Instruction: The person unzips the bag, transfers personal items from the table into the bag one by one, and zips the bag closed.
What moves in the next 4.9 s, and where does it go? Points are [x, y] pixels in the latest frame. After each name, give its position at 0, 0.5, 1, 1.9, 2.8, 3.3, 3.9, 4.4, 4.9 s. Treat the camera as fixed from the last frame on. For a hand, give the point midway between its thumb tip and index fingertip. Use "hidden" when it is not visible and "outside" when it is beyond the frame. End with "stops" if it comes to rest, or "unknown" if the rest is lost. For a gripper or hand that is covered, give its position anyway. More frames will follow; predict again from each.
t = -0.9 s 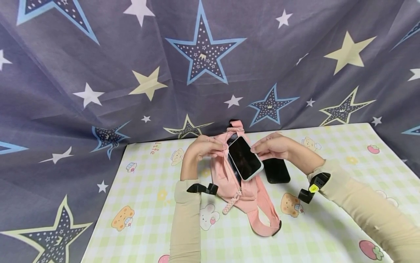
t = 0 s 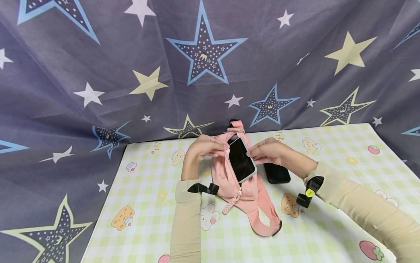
phone with white case: [241, 160] [239, 162] [240, 161] [233, 157] [230, 158] [231, 159] [229, 162] stops
left hand: [222, 146] [222, 146] [222, 146] [220, 146] [219, 145] [217, 146] [218, 146] [215, 145] [213, 146]
right hand: [242, 154] [242, 164] [244, 157] [233, 156] [229, 160] [230, 158] [226, 161] stops

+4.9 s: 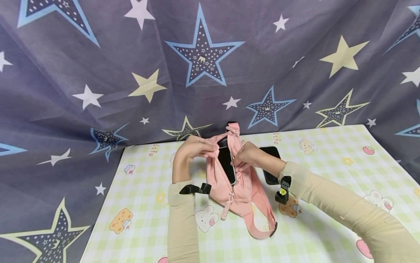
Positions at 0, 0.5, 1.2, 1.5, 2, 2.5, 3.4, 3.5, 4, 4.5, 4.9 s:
right hand: [226, 164] [227, 164] [227, 163] [230, 156] [251, 143] [265, 147] [260, 152] [259, 153] [258, 153] [261, 157] [260, 156]

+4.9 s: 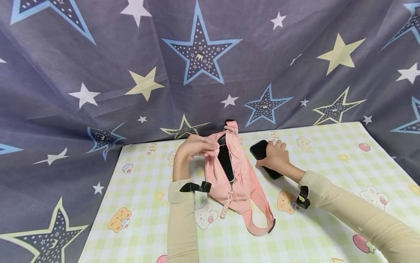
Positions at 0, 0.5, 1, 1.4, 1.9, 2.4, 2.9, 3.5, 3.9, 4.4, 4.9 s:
right hand: [258, 154] [258, 152] [257, 151] [257, 151] [261, 151] [267, 153] stops

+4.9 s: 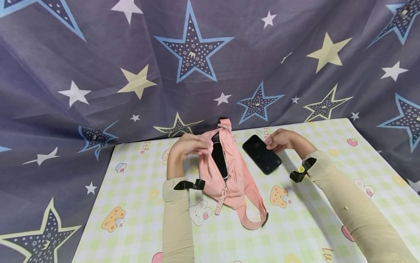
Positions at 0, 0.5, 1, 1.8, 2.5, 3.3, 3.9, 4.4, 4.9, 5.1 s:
black phone: [262, 154] [261, 154] [260, 155] [260, 154] [257, 149] [244, 148] [237, 153] [233, 158] [231, 160] [231, 162]
right hand: [260, 147] [260, 148] [260, 149] [260, 147] [259, 143] [247, 140] [238, 143] [233, 147] [230, 149] [229, 151]

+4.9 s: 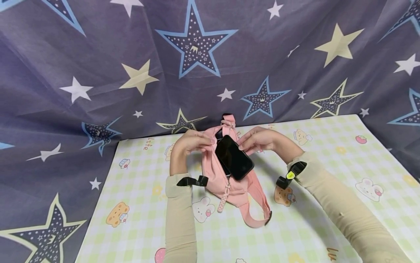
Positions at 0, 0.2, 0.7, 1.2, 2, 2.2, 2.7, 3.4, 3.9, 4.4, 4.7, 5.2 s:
black phone: [234, 158] [234, 159] [233, 159] [233, 161] [231, 156] [229, 155] [227, 153] [228, 153] [225, 149] stops
right hand: [234, 147] [233, 148] [233, 150] [234, 152] [231, 149] [230, 147] [227, 147] [228, 148] [225, 144] [226, 143] stops

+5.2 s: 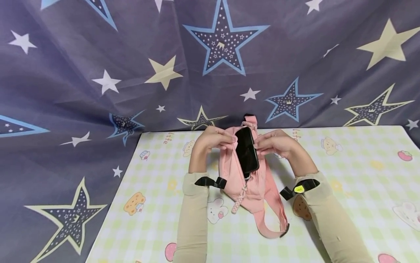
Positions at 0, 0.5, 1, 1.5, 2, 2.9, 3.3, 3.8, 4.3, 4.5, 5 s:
left hand: [230, 139] [230, 140] [231, 140] [232, 141] [231, 141] [231, 142] [231, 142] [228, 139] [225, 129] [227, 127] [231, 127]
right hand: [249, 145] [245, 147] [241, 148] [239, 150] [238, 152] [239, 153] [239, 154] [241, 153] [254, 156] [256, 171] [253, 191]

